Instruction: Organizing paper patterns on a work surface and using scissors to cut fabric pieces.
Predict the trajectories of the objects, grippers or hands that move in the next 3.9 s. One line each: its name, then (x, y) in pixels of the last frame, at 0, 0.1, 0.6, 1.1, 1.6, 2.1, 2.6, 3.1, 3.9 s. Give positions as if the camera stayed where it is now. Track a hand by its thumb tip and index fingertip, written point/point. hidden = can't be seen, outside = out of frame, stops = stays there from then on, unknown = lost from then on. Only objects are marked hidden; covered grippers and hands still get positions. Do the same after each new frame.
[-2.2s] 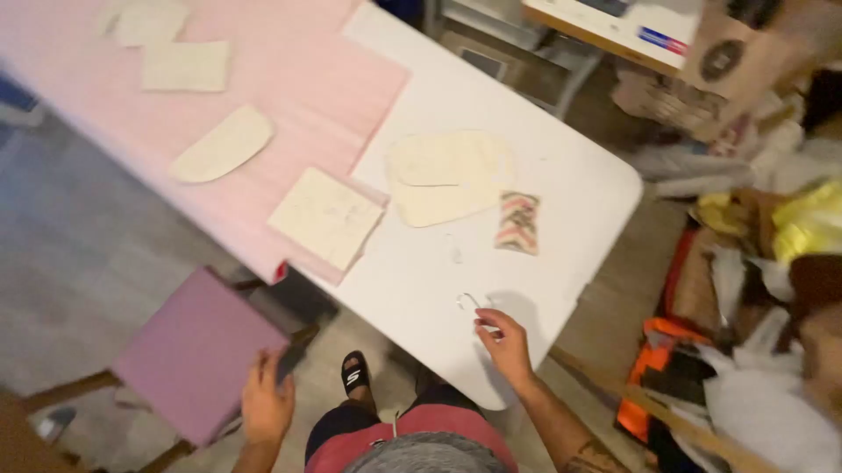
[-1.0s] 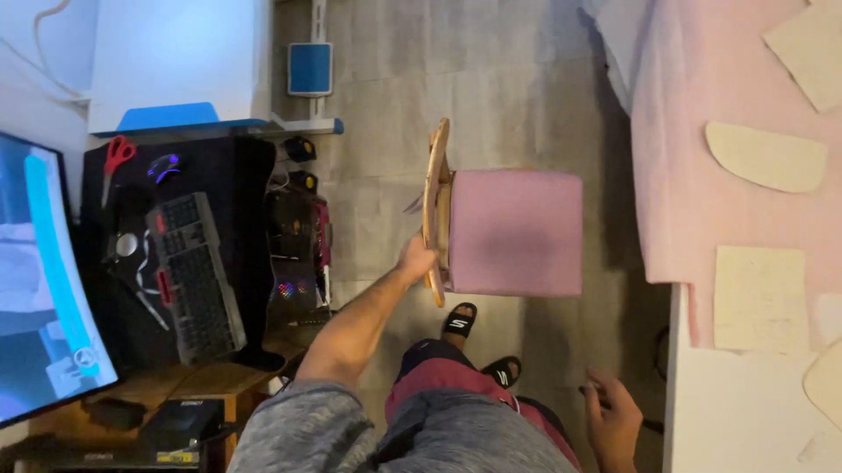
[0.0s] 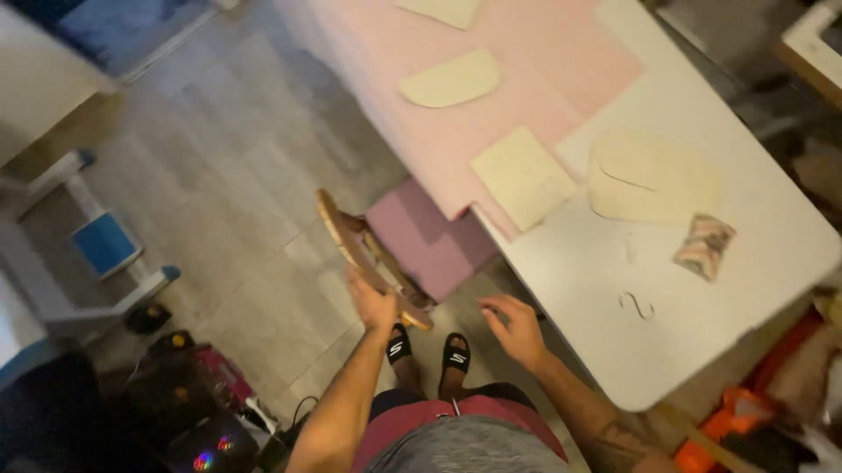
left hand: (387, 285)/(349, 264) (404, 267)/(367, 238) (411, 310)/(420, 306) (260, 270)/(268, 261) (171, 132)/(180, 129) outside outside outside outside
right hand: (486, 310)/(478, 300) (495, 300)/(490, 288) (477, 283)/(471, 275) (313, 208)/(312, 205) (243, 121)/(243, 119) outside outside outside outside

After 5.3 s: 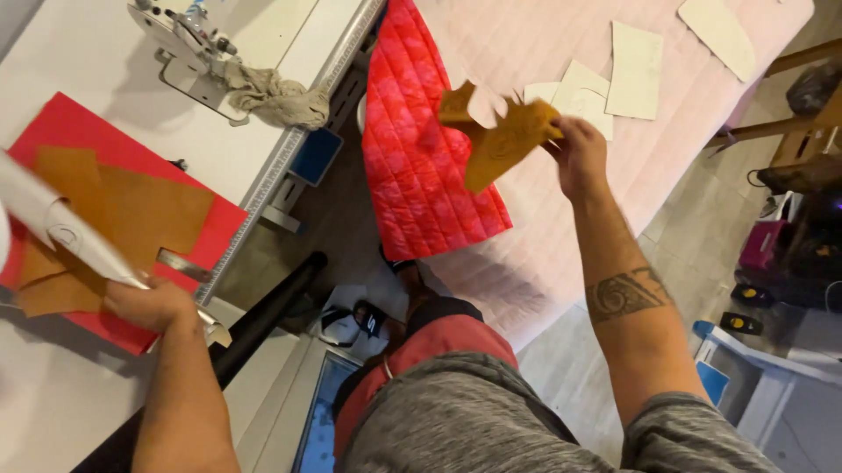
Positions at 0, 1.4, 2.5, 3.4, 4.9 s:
silver roll of material: (72, 236) (246, 143) (206, 135) (181, 119) hidden
left hand: (136, 274)/(121, 279) (227, 231)/(185, 192) (131, 229)/(57, 225) (61, 213)/outside (604, 344)/(623, 337)
right hand: (558, 119)/(556, 123) (306, 202)/(301, 170) (257, 187)/(249, 152) (248, 192)/(234, 172) (675, 399)/(677, 389)

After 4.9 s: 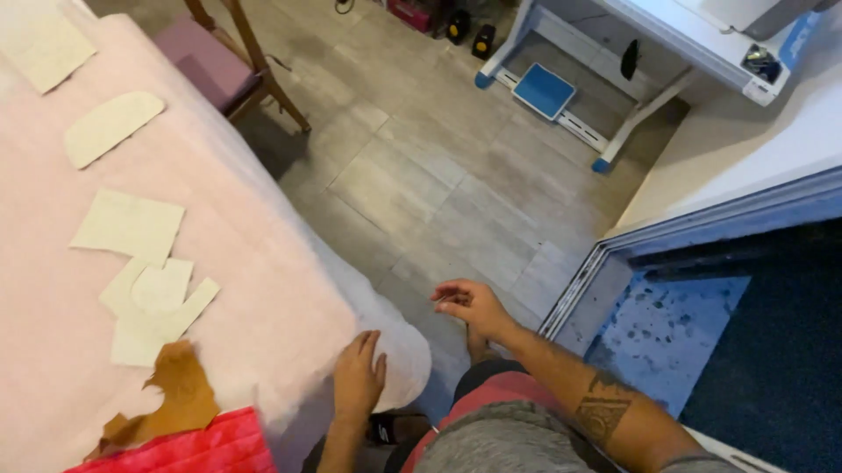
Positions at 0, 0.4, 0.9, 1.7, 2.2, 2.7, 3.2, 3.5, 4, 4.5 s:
left hand: (382, 355)/(378, 332) (363, 351)/(343, 323) (340, 199)/(336, 176) outside outside outside outside outside outside outside
right hand: (440, 306)/(437, 291) (539, 185)/(537, 175) (461, 69)/(458, 67) outside outside outside outside outside outside outside

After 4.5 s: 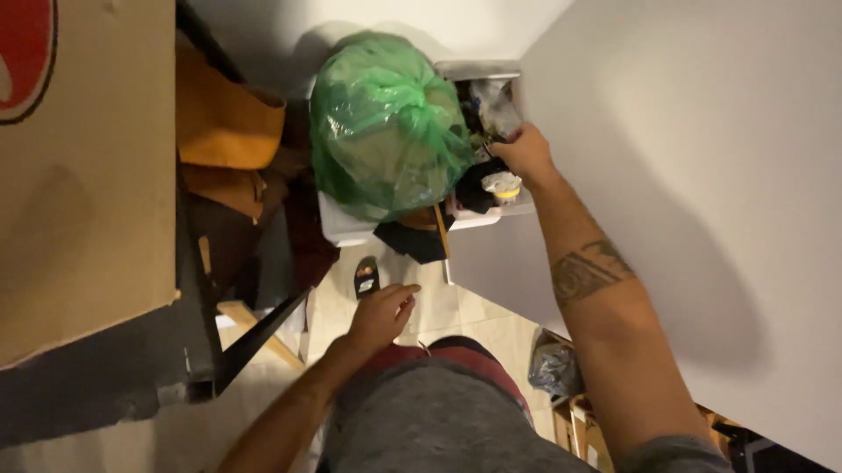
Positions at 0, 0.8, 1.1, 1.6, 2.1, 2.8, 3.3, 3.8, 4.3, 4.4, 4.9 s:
large metal scissors: hidden (487, 134) (501, 98) (509, 104) (559, 157) outside outside outside outside outside outside
black pen: hidden (559, 181) (567, 203) (553, 157) (570, 195) hidden hidden hidden hidden hidden hidden
left hand: (411, 301)/(420, 290) (506, 163)/(491, 134) (522, 142)/(502, 105) (501, 139)/(501, 104) (506, 154)/(503, 125) outside outside outside outside outside outside
right hand: (493, 149)/(508, 143) (542, 177)/(533, 181) (564, 192)/(553, 191) (514, 151)/(515, 152) (571, 204)/(560, 208) outside outside outside outside outside outside

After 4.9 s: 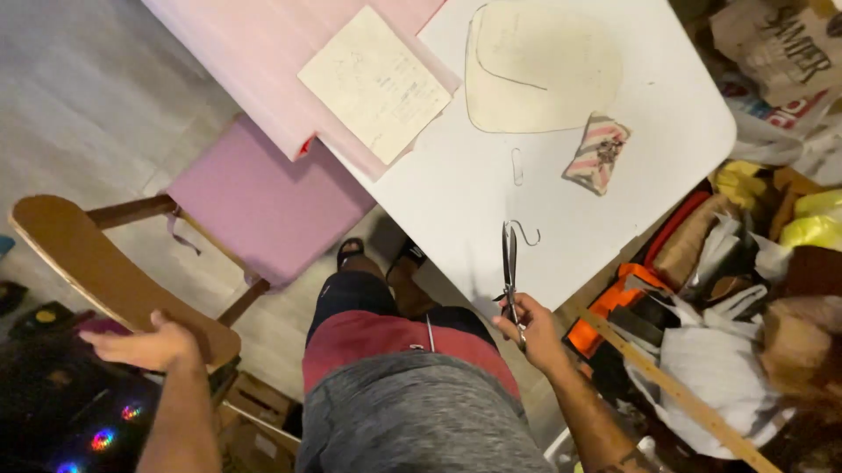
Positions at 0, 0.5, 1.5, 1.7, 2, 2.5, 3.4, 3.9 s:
wooden chair with purple seat: (237, 217) (249, 196) stops
large metal scissors: (509, 286) (522, 259) (486, 231) (485, 229) (489, 229) (527, 187) outside outside
large pink fabric sheet: (257, 53) (257, 53) (257, 53) (257, 53) (257, 53) (257, 53) (271, 49) (276, 49)
left hand: (155, 309)/(81, 338) (417, 126)/(403, 87) (406, 119)/(394, 77) (409, 113)/(392, 73) (448, 122)/(438, 85) (359, 166)/(346, 139) (216, 93)/(186, 84) (215, 116)/(232, 108)
right hand: (494, 318)/(500, 310) (510, 286)/(513, 279) (478, 256)/(484, 253) (481, 253)/(485, 250) (484, 255)/(487, 251) (507, 204)/(514, 190) outside outside

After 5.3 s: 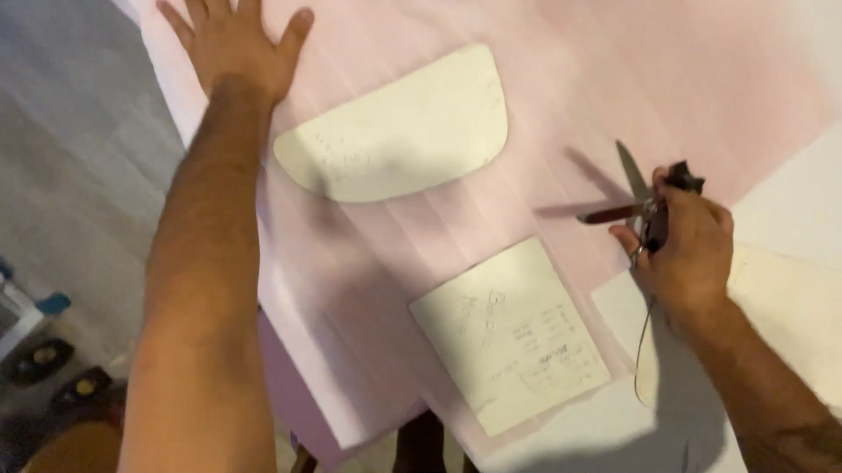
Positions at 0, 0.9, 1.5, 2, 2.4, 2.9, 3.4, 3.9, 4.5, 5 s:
large metal scissors: (650, 208) (729, 73) (767, 46) (719, 117) (678, 218) (626, 346) (601, 343) (599, 340) (682, 370) (644, 373)
black pen: (689, 183) (777, 56) (821, 29) hidden hidden hidden hidden hidden hidden hidden
large pink fabric sheet: (474, 171) (482, 63) (436, 218) (396, 354) stops
left hand: (309, 8)/outside outside unknown
right hand: (615, 232)/(661, 180) (673, 101)/(747, 58) (706, 69)/(787, 30) (688, 116)/(751, 73) unknown

